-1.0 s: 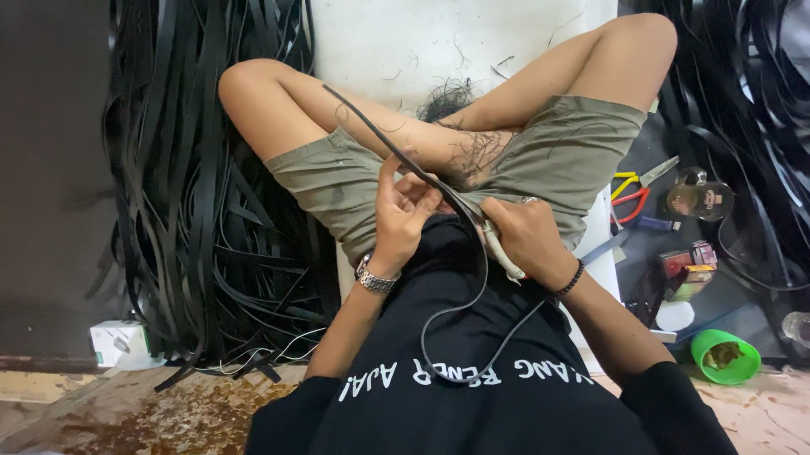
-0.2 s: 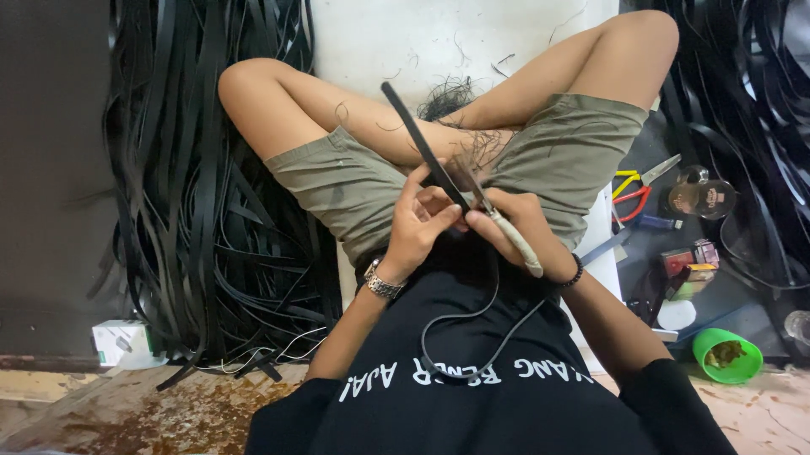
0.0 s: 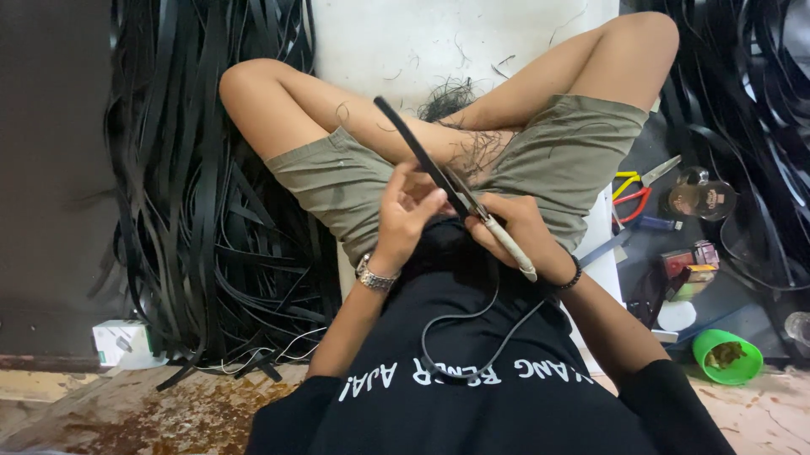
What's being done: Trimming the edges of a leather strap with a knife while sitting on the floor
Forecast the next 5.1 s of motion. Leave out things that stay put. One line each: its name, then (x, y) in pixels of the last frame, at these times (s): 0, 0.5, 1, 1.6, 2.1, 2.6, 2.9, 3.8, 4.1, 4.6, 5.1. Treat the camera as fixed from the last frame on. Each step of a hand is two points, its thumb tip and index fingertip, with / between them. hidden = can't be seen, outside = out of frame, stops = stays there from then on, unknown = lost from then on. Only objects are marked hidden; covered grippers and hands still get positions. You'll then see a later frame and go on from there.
black leather strap: (448, 316) (446, 315) (446, 312) (446, 310) (446, 308) (442, 304) (438, 303) (438, 300) (435, 299) (426, 308) (425, 311)
scissors with red and white wrapped handles: (489, 221) (485, 225) (487, 223) (486, 222) (484, 218) (489, 212) (506, 199) (482, 216) stops
left hand: (441, 195)/(425, 158) (430, 183)/(406, 151) (436, 188)/(410, 153) (445, 197)/(426, 161) (451, 203)/(434, 162) (446, 192)/(435, 160) (408, 163)/(393, 138) (436, 188)/(420, 155) (442, 193)/(427, 157) (425, 181)/(407, 151) (433, 184)/(413, 152)
right hand: (463, 221)/(473, 223) (470, 227)/(483, 215) (480, 216)/(490, 218) (482, 210)/(491, 216) (486, 206)/(493, 212) (468, 212)/(476, 215) (486, 203)/(495, 206) (468, 211)/(481, 204) stops

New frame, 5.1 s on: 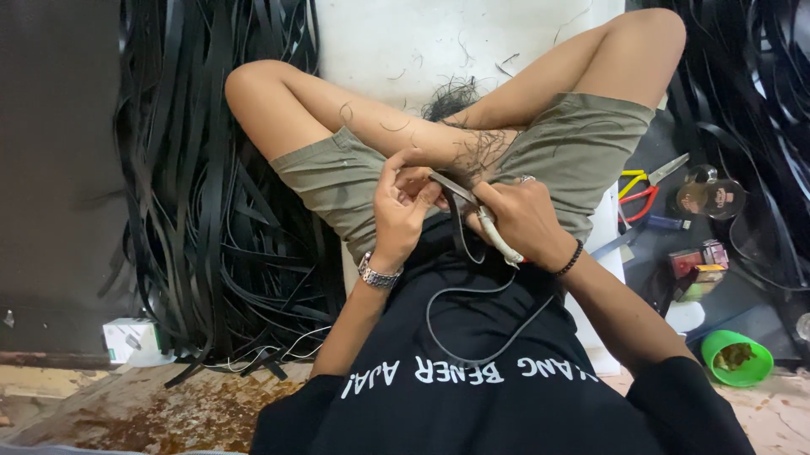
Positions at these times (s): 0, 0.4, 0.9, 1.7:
black leather strap: (428, 310) (425, 312) (437, 218) (457, 120)
scissors with red and white wrapped handles: (483, 215) (528, 181) (548, 187) (548, 187)
left hand: (435, 183)/(416, 151) (423, 176)/(417, 151) (277, 93)/(268, 87) (386, 188)/(394, 187)
right hand: (472, 209)/(487, 206) (533, 182)/(534, 166) (512, 327)/(499, 307) (525, 74)/(543, 70)

